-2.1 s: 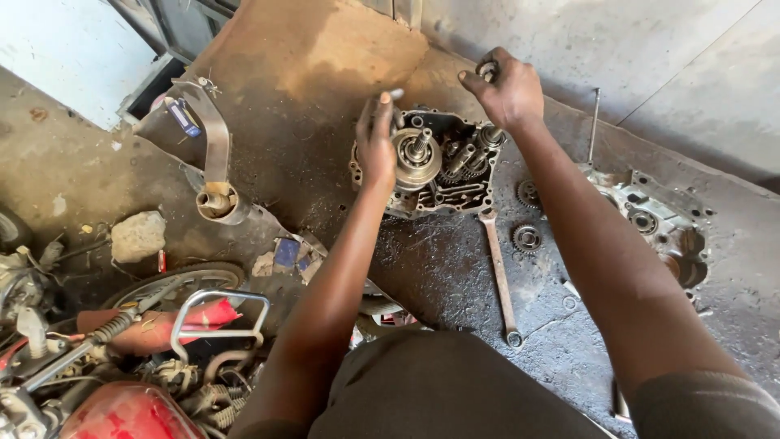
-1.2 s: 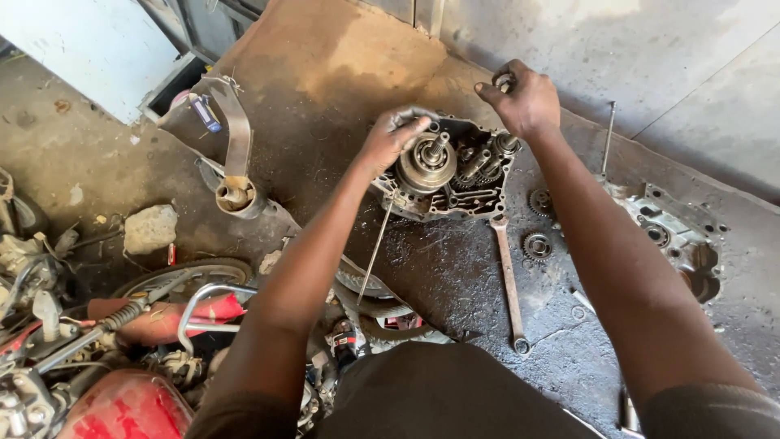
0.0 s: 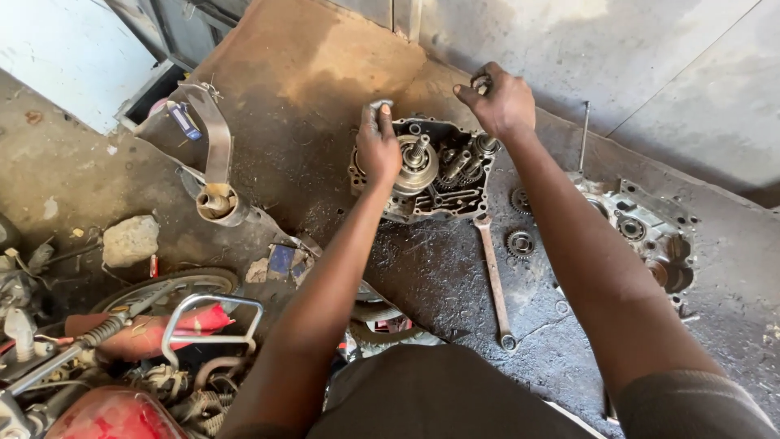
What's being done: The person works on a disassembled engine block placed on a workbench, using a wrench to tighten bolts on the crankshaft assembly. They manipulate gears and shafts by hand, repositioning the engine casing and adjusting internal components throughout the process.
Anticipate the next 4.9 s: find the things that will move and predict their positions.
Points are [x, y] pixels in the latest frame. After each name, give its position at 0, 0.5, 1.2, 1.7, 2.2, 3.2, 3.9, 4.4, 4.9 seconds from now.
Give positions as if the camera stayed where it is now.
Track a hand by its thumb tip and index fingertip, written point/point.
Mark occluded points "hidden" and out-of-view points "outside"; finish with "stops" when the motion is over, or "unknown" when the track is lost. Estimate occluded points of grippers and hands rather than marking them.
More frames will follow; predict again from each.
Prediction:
small metal gear: [481, 83] [480, 83] [479, 84] [480, 84] [479, 85] [482, 85] [545, 56] [536, 264] [535, 269]
left hand: [382, 108]/[389, 109] [396, 110]/[402, 105] [393, 112]/[397, 104] [392, 113]/[396, 105] [390, 110]/[397, 106] [384, 108]/[391, 109] [371, 134]/[371, 123] [384, 141]/[375, 129] [394, 187]/[342, 161]
right hand: [461, 85]/[476, 80] [458, 86]/[476, 80] [457, 86]/[476, 81] [457, 86]/[474, 79] [457, 88]/[476, 81] [457, 86]/[477, 80] [518, 49]/[529, 46] [516, 274]/[529, 253] [437, 220]/[447, 195]

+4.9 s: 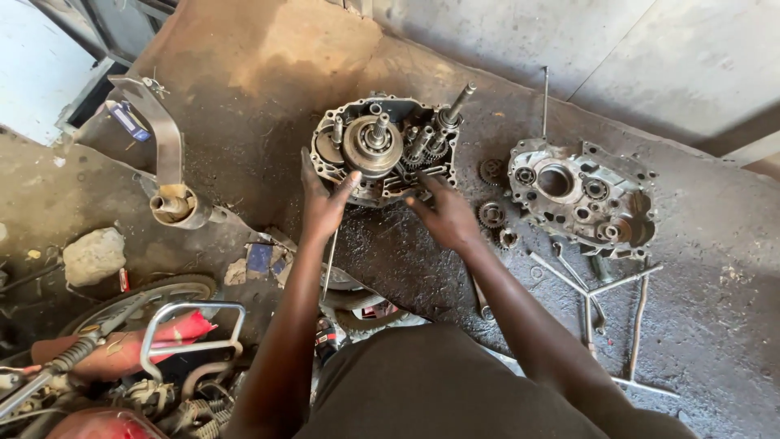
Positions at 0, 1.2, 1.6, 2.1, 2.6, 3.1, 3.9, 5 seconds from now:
open engine crankcase half with crankshaft and gears: [386, 151] [384, 152] [384, 152] [384, 153] [384, 158] [389, 160] [390, 152] [409, 106]
left hand: [359, 173]/[303, 151] [381, 184]/[364, 189] [361, 186]/[350, 186] [370, 184]/[354, 184] [351, 196]/[342, 199] [369, 226]/[347, 210] [332, 136]/[327, 139] [352, 86]/[336, 87]
right hand: [406, 202]/[415, 177] [381, 201]/[377, 193] [378, 203]/[382, 197] [378, 206]/[384, 203] [383, 208]/[388, 202] [383, 216]/[387, 204] [476, 125]/[468, 124] [384, 152]/[393, 156]

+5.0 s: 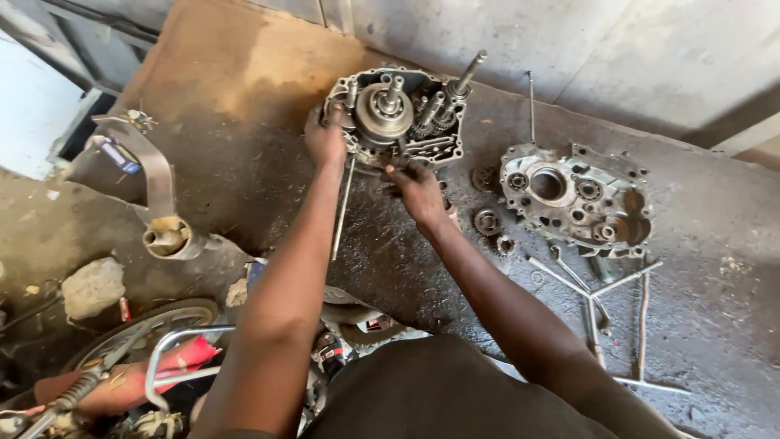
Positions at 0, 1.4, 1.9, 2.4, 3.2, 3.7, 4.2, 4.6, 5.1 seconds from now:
right hand: [373, 166]/[383, 169] [380, 165]/[394, 166] [442, 103]/[441, 108] [435, 103]/[442, 116] [429, 98]/[443, 100] [414, 99]/[433, 106] [422, 106]/[430, 107] stops

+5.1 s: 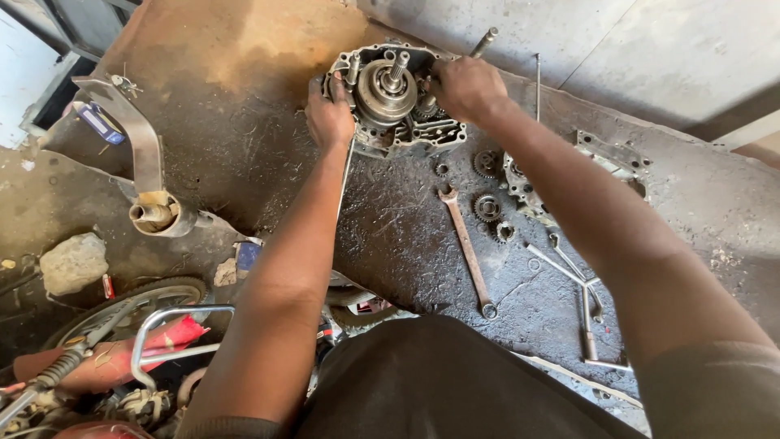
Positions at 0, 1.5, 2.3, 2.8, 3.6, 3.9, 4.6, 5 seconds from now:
left hand: [336, 74]/[312, 79] [337, 74]/[315, 79] [338, 76]/[311, 79] [342, 73]/[321, 75] [346, 73]/[316, 77] [342, 72]/[329, 78] [386, 116]/[337, 90] [393, 117]/[333, 80]
right hand: [430, 82]/[440, 83] [425, 80]/[439, 83] [466, 112]/[469, 105] [477, 94]/[459, 77] [485, 100]/[478, 74] [460, 82]/[467, 82] [393, 132]/[399, 137] [384, 147]/[386, 137]

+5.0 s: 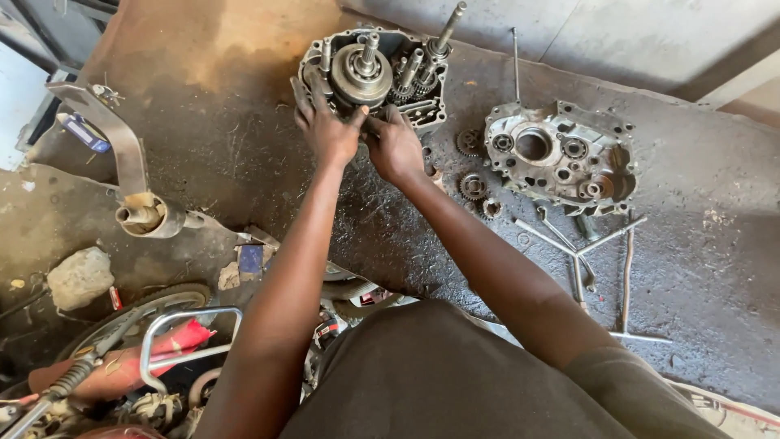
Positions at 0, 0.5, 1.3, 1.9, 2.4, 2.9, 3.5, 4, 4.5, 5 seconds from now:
large rusty combination wrench: [436, 177] [436, 177] [447, 216] [406, 154] [384, 93] [388, 142] [386, 139] [396, 97] [401, 71] [405, 81]
left hand: [371, 104]/[308, 72] [356, 108]/[296, 78] [336, 95]/[300, 78] [332, 95]/[302, 77] [329, 95]/[298, 77] [329, 94]/[301, 75] [331, 96]/[306, 76] stops
right hand: [362, 133]/[363, 124] [458, 241]/[466, 217] [455, 236]/[450, 239] [417, 170]/[414, 150] [404, 143]/[401, 141] [399, 167]/[402, 149] [401, 167]/[397, 185] [402, 119]/[401, 104] [406, 110]/[409, 86] [410, 124]/[415, 97]

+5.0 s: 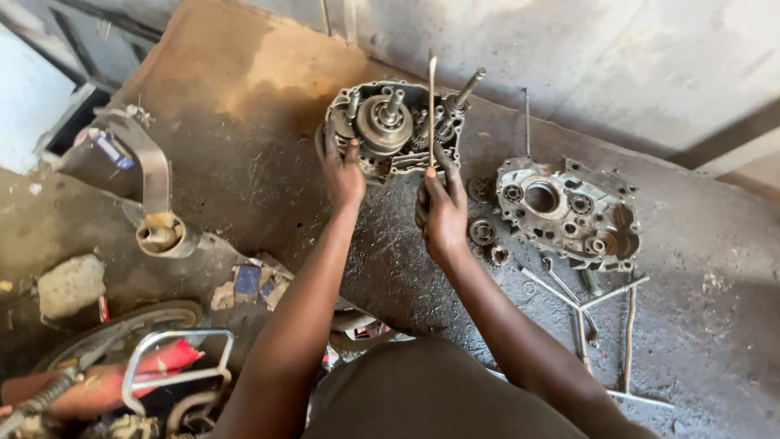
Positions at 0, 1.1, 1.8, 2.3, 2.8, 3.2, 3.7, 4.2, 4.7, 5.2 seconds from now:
large rusty combination wrench: [431, 130] [371, 139] [413, 155] [416, 138] [447, 175] [434, 243] hidden hidden hidden hidden
left hand: [354, 140]/[332, 121] [360, 143]/[333, 128] [356, 143]/[336, 128] [354, 143]/[338, 127] [356, 145]/[344, 133] [355, 149]/[345, 152] [384, 125]/[328, 102] [395, 128]/[341, 110] [388, 118]/[338, 111] [384, 118]/[336, 111]
right hand: [435, 171]/[440, 147] [374, 157]/[374, 139] [428, 201]/[425, 176] [422, 165]/[422, 148] [450, 216]/[452, 192] [453, 280]/[449, 254] [373, 174]/[385, 168] [363, 170]/[373, 172] [368, 171]/[375, 174] [370, 173]/[382, 170]

